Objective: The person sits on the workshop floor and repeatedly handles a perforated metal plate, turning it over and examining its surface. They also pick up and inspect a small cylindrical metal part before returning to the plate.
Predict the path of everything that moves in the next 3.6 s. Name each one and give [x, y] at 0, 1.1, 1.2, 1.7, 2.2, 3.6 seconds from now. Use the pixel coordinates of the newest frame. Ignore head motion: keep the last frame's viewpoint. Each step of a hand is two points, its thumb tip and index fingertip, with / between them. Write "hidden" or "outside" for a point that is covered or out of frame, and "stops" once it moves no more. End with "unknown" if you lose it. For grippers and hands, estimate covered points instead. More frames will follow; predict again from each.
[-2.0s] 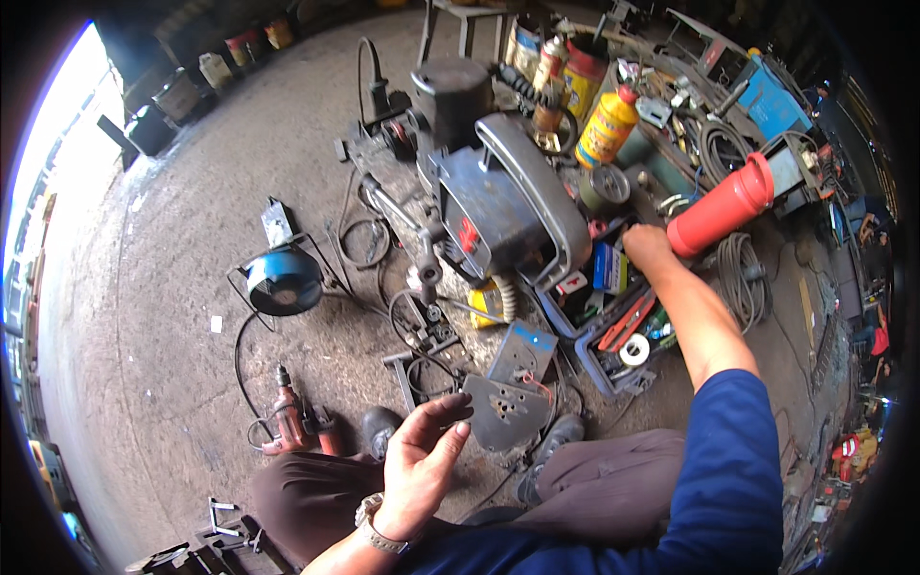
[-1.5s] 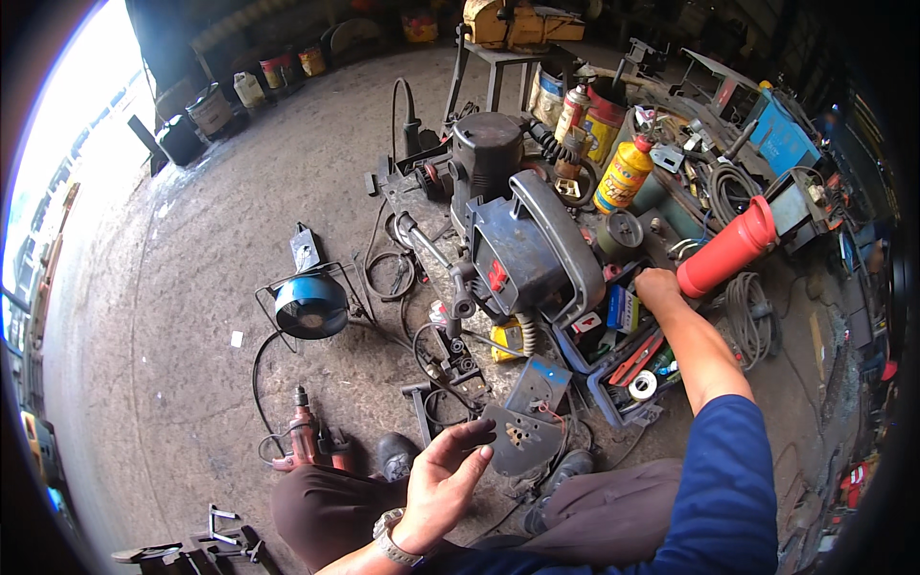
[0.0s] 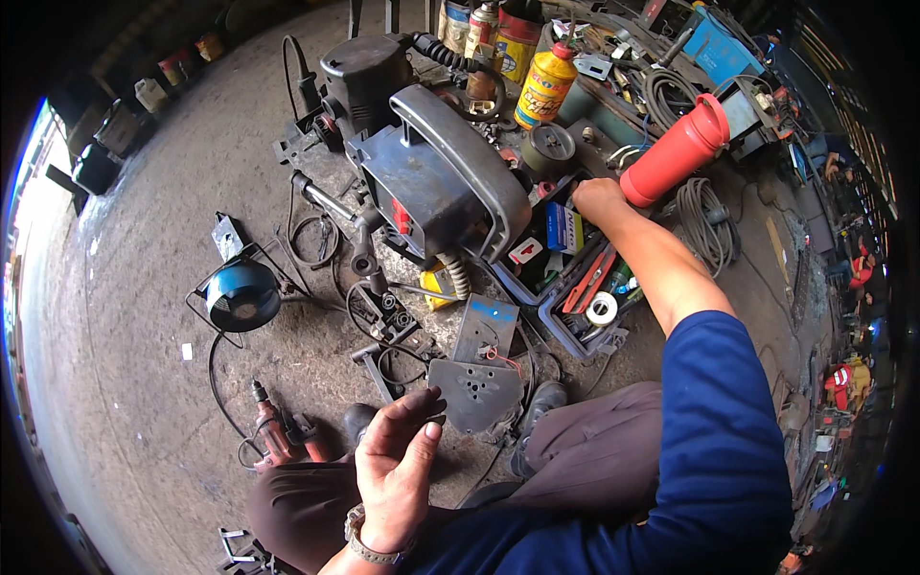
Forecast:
small cylindrical metal part: hidden [593, 219] [589, 223] [497, 320] [498, 332] [608, 218]
left hand: [436, 430]/[425, 397] [460, 442]/[451, 411] [464, 445]/[454, 413] [490, 447]/[479, 416] [492, 451]/[482, 418] [453, 440]/[449, 450]
right hand: [589, 201]/[588, 199] [595, 228]/[591, 212] [591, 234]/[586, 222] [506, 325]/[502, 315] [503, 334]/[502, 329] [605, 218]/[608, 213]

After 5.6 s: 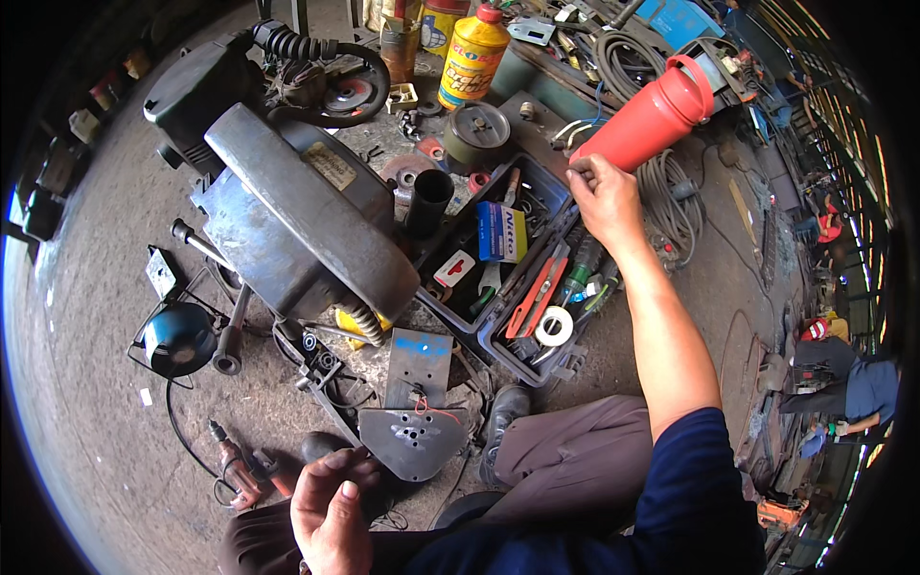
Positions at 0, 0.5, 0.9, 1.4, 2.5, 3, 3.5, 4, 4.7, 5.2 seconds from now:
perforated fan-shaped metal plate: [413, 441] [413, 441] [413, 441] [413, 441] [413, 441] [413, 441] [410, 411] [413, 414] stops
small cylindrical metal part: [578, 170] [578, 164] [576, 165] [575, 163] [697, 199] hidden hidden hidden hidden hidden
left hand: [350, 482]/[343, 454] [348, 480]/[346, 449] [352, 484]/[341, 457] [342, 480]/[338, 456] [377, 511]/[377, 487] [353, 432]/[322, 412] [361, 426]/[370, 420] stops
right hand: [572, 172]/[578, 170] [574, 169]/[579, 165] [571, 169]/[577, 166] [570, 167]/[576, 163] [683, 197]/[679, 173] [533, 416]/[528, 398] [458, 397]/[457, 389] [457, 396]/[455, 402] [456, 409]/[453, 409] [459, 404]/[456, 403]

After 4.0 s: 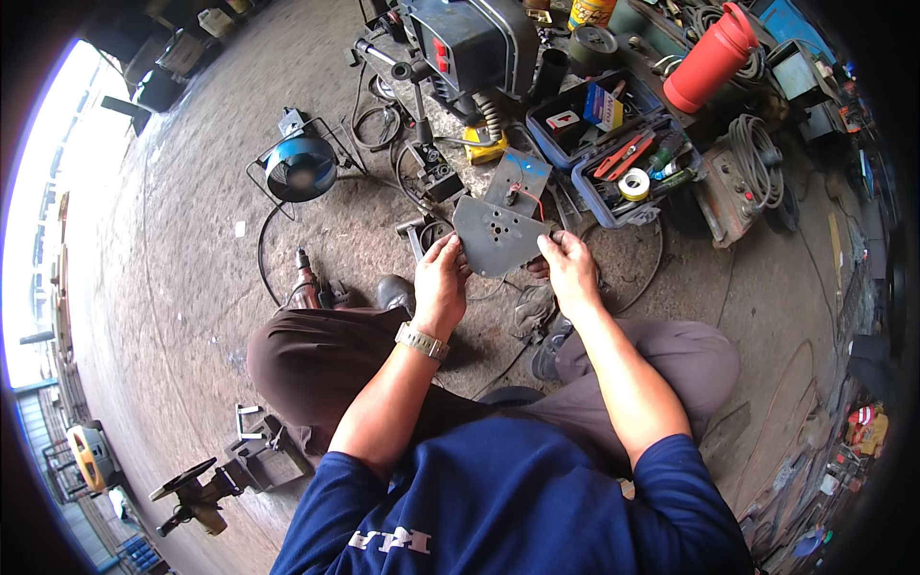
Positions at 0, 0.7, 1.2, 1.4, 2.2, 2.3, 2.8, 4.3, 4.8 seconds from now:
perforated fan-shaped metal plate: [500, 236] [496, 242] [497, 238] [500, 235] [503, 241] [504, 241] [486, 252] [502, 248] [502, 246]
left hand: [454, 237]/[462, 230] [454, 239]/[458, 234] [451, 241]/[459, 235] [452, 241]/[460, 234] [457, 243]/[461, 243] [457, 243]/[462, 241] [455, 243]/[455, 226] [456, 243]/[462, 251] [460, 247]/[463, 254]
right hand: [542, 236]/[538, 247] [538, 244]/[535, 248] [542, 242]/[538, 244] [545, 240]/[541, 240] [550, 237]/[549, 245] [550, 238]/[548, 245] [541, 280]/[534, 266] [548, 239]/[542, 232] [550, 234]/[549, 220]

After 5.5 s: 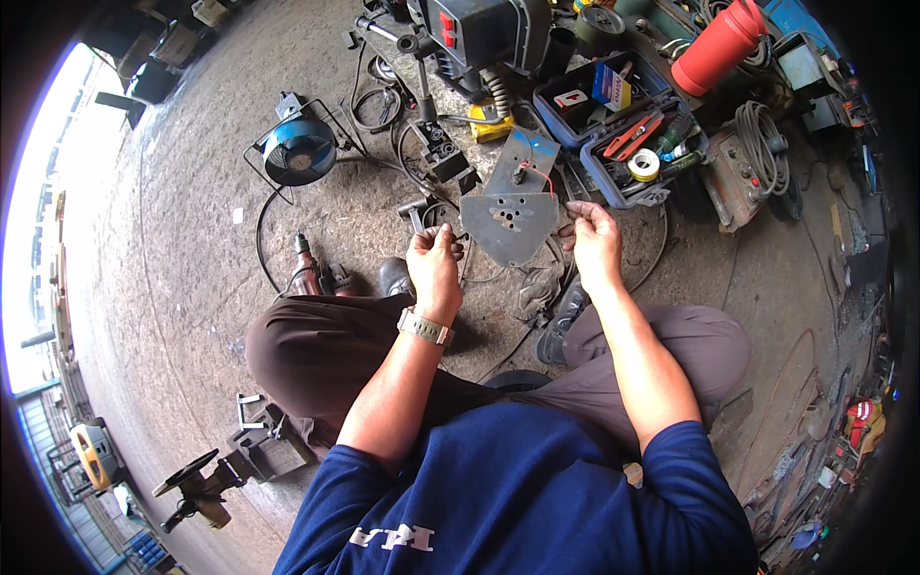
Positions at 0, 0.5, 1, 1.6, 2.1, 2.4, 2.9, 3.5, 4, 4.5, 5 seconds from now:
L-shaped steel square ruler: hidden hidden hidden hidden hidden hidden hidden hidden [573, 190] [573, 190] [596, 189]
left hand: [445, 227]/[444, 231] [446, 218]/[451, 217] [450, 216]/[453, 222] [457, 217]/[464, 217] [457, 216]/[463, 221] [456, 215]/[462, 217] [429, 216]/[432, 215] [407, 203]/[405, 181] [454, 244]/[448, 233] [475, 235]/[467, 230] [491, 242]/[489, 239]
right hand: [576, 216]/[565, 213] [575, 219]/[569, 212] [575, 216]/[570, 219] [563, 215]/[559, 215] [562, 212]/[558, 212] [562, 210]/[555, 212] [584, 216]/[574, 212] [565, 231]/[558, 214] [581, 211]/[591, 211] [584, 195]/[585, 205] [617, 224]/[619, 221]

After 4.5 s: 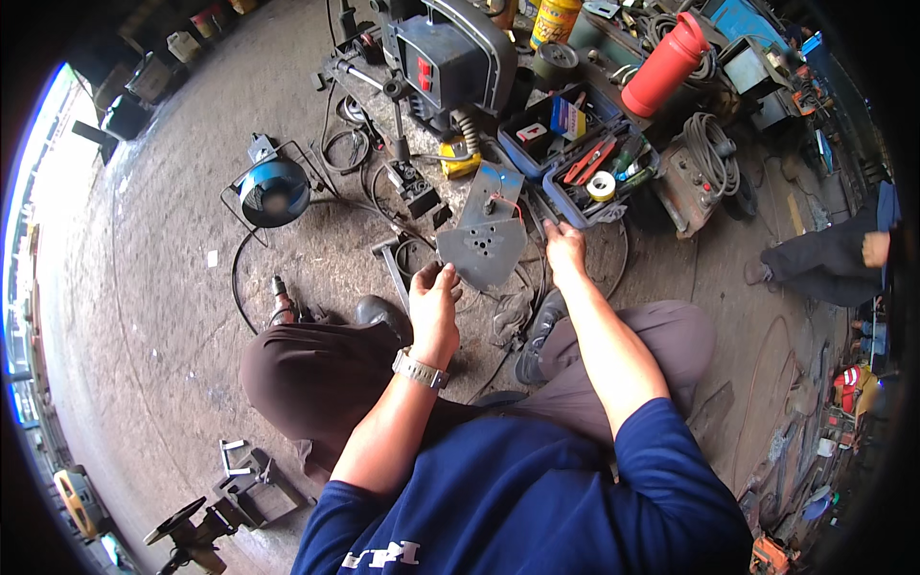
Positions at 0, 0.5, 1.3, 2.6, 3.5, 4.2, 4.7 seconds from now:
L-shaped steel square ruler: [536, 214] [556, 213] [433, 284] [422, 301] [462, 332] [431, 279] [430, 297]
left hand: [448, 267]/[439, 263] [463, 272]/[460, 269] [433, 277]/[445, 267] [431, 290]/[436, 286] [438, 279]/[444, 268] [448, 283]/[454, 281] [427, 287]/[433, 286]
right hand: [544, 220]/[547, 230] [578, 242]/[579, 240] [501, 368]/[494, 344] [581, 156]/[594, 92] [560, 242]/[533, 214] [546, 250]/[526, 237] [645, 126]/[680, 128]

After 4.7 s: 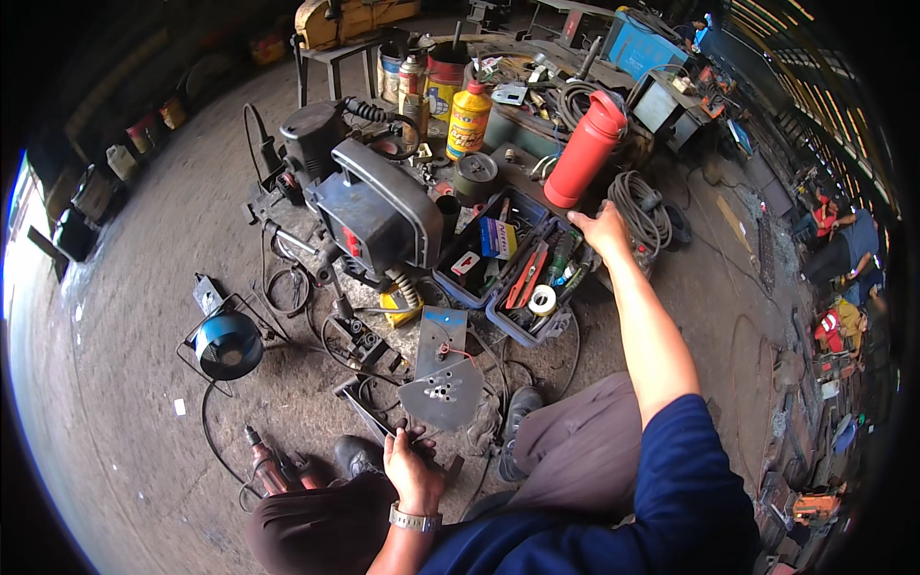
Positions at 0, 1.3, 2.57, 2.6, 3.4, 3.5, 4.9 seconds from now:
L-shaped steel square ruler: [402, 438] [390, 429] [373, 412] [370, 414] [375, 414] [377, 412] [416, 433]
left hand: [398, 430]/[403, 427] [394, 431]/[401, 426] [433, 443]/[421, 429] [432, 446]/[418, 431] [395, 421]/[400, 419] [394, 421]/[399, 417] [419, 438]/[430, 432]
right hand: [572, 215]/[605, 203] [561, 205]/[580, 190] [554, 220]/[568, 210] [551, 217]/[563, 206] [390, 201]/[380, 198] [391, 201]/[382, 198] [511, 245]/[497, 236]

